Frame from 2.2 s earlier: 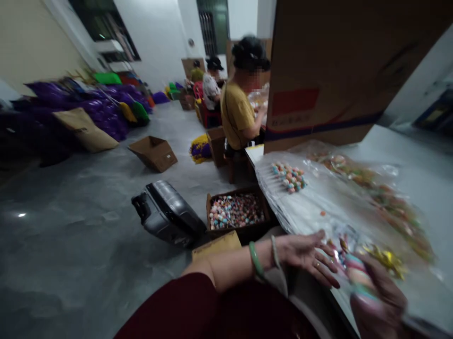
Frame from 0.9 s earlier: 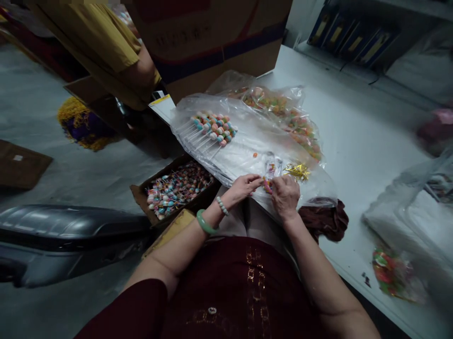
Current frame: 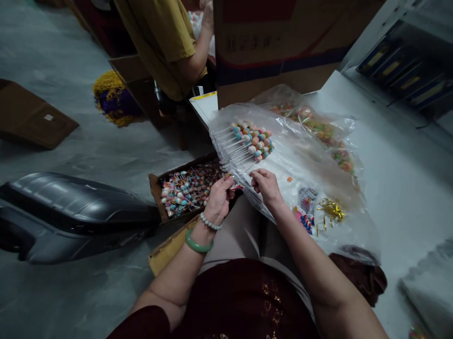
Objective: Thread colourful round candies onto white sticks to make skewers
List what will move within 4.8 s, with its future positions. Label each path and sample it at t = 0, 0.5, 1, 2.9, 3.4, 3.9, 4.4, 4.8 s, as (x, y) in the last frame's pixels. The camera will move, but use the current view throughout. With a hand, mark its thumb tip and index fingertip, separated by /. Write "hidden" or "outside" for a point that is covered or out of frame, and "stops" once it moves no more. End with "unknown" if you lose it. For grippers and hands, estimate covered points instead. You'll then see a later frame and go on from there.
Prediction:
clear printed candy wrapper: (225, 177) (218, 175) (267, 192) (303, 216) (296, 217) (297, 217) (265, 188) (279, 185)
colourful candy skewer: (259, 155) (254, 153) (303, 189) (346, 226) (321, 218) (321, 218) (314, 216) (307, 209)
round blue candy: hidden hidden (313, 172) hidden (289, 198) stops
left hand: (237, 178)/(233, 181) (229, 179)/(225, 178) (280, 200)/(274, 201) (305, 215)/(302, 217) (311, 225)/(302, 222) (313, 229)/(303, 225) (272, 192)/(269, 194) (283, 187)/(281, 188)
right hand: (251, 173)/(252, 178) (243, 158)/(247, 161) (282, 209)/(280, 209) (324, 242)/(314, 233) (306, 232)/(301, 227) (311, 234)/(305, 232) (324, 233)/(317, 228) (323, 226)/(316, 221)

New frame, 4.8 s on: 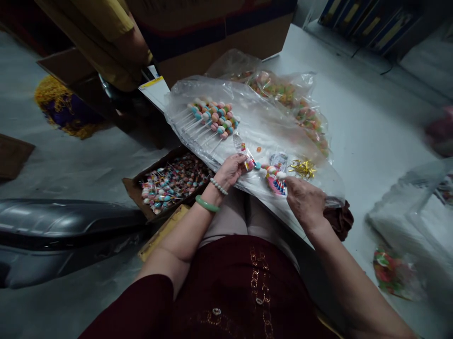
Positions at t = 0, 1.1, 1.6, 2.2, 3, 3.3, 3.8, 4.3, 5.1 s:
clear printed candy wrapper: (245, 155) (247, 153) (247, 153) (253, 155) (266, 167) (250, 159) (253, 169) (258, 166) (261, 169)
colourful candy skewer: (274, 172) (268, 167) (268, 168) (261, 166) (271, 189) (280, 187) (276, 186) (275, 190) (265, 190)
round blue candy: (257, 167) hidden hidden hidden hidden (276, 173) (266, 172) (264, 177) hidden
left hand: (249, 156)/(247, 158) (252, 159)/(251, 160) (253, 159)/(251, 160) (258, 161)/(255, 163) (274, 172)/(271, 174) (253, 158)/(252, 163) (257, 166)/(261, 169) (265, 172)/(265, 177) (266, 177)/(265, 185)
right hand: (289, 183)/(284, 181) (283, 172)/(280, 175) (285, 171)/(282, 173) (272, 166)/(268, 167) (273, 204)/(273, 207) (284, 204)/(282, 205) (287, 207)/(281, 203) (286, 211)/(280, 206) (272, 209)/(271, 213)

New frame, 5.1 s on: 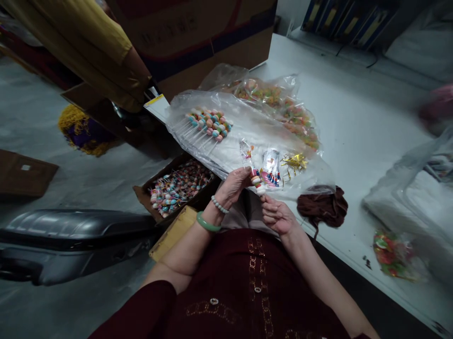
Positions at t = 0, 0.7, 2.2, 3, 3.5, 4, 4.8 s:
clear printed candy wrapper: (248, 161) (240, 164) (246, 168) (248, 162) (253, 169) (255, 171) (259, 177)
colourful candy skewer: (256, 181) (254, 182) (256, 181) (247, 161) (252, 167) (253, 169) (259, 176)
round blue candy: hidden hidden hidden (243, 151) (245, 155) (245, 159) (254, 165)
left hand: (253, 167)/(255, 175) (245, 163)/(249, 168) (250, 161)/(252, 164) (255, 164)/(258, 171) (263, 180)/(258, 188) (267, 182)/(267, 185) (269, 192)/(269, 193)
right hand: (263, 197)/(263, 201) (264, 197)/(261, 198) (263, 193)/(264, 197) (257, 189)/(257, 194) (266, 191)/(264, 196) (269, 193)/(263, 186) (263, 191)/(264, 196)

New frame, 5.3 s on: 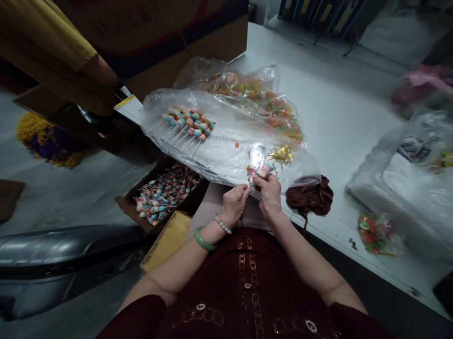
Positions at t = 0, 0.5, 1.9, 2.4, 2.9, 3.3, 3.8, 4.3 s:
clear printed candy wrapper: (258, 174) (255, 173) (247, 233) (240, 195) hidden hidden hidden hidden
colourful candy skewer: (259, 174) (256, 171) (248, 234) (239, 197) hidden hidden hidden hidden
round blue candy: hidden hidden (257, 250) (236, 209) hidden hidden hidden hidden
gold twist tie: hidden (271, 173) (238, 216) (246, 176) (232, 205) hidden hidden hidden
clear printed candy wrapper: hidden hidden hidden hidden hidden (256, 163) (251, 160) (208, 169)
left hand: (251, 189)/(250, 194) (249, 183)/(246, 189) (241, 210)/(233, 209) (235, 171)/(246, 189) (223, 204)/(226, 198) (198, 186)/(199, 182) (248, 168)/(249, 171) (212, 164)/(216, 167)
right hand: (254, 175)/(255, 174) (273, 174)/(270, 175) (240, 211)/(243, 217) (242, 182)/(245, 185) (233, 200)/(233, 203) (257, 165)/(257, 164) (253, 177)/(250, 174) (220, 167)/(223, 173)

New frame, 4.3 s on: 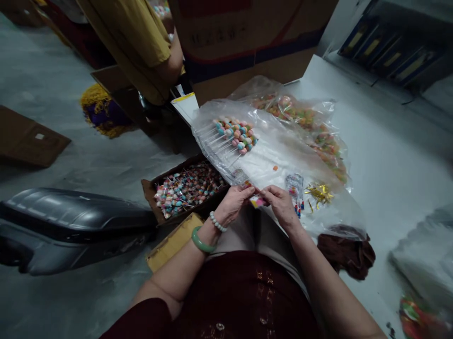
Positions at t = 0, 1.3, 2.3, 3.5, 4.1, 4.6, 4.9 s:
clear printed candy wrapper: (249, 189) (231, 180) (232, 182) (234, 184) (251, 181) (259, 194) (258, 193)
colourful candy skewer: hidden hidden (267, 134) (272, 150) (269, 204) (276, 209) (272, 210)
left hand: (258, 187)/(258, 189) (238, 175)/(236, 179) (239, 178)/(240, 186) (240, 180)/(243, 185) (265, 186)/(264, 189) (273, 191)/(269, 193) (270, 194)/(265, 193)

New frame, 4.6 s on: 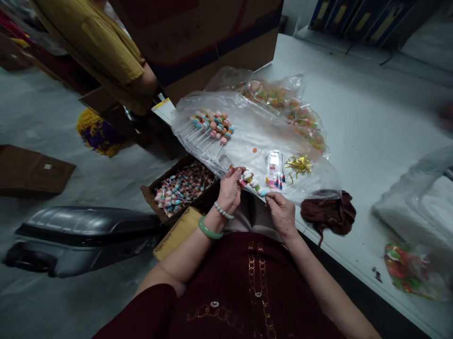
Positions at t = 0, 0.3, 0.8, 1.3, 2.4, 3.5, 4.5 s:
clear printed candy wrapper: (234, 172) (234, 172) (232, 178) (238, 177) (244, 182) (250, 185) (239, 173)
colourful candy skewer: (255, 185) (253, 186) (251, 188) (251, 190) (256, 168) (257, 167) hidden
left hand: (245, 167)/(244, 171) (245, 171)/(241, 172) (243, 173)/(240, 175) (248, 174)/(245, 177) (256, 183)/(253, 180) (257, 177)/(255, 183) (234, 168)/(239, 170)
right hand: (266, 198)/(262, 199) (266, 197)/(262, 198) (262, 199)/(259, 202) (260, 200)/(257, 202) (259, 186)/(259, 187) (257, 185)/(261, 188) unknown

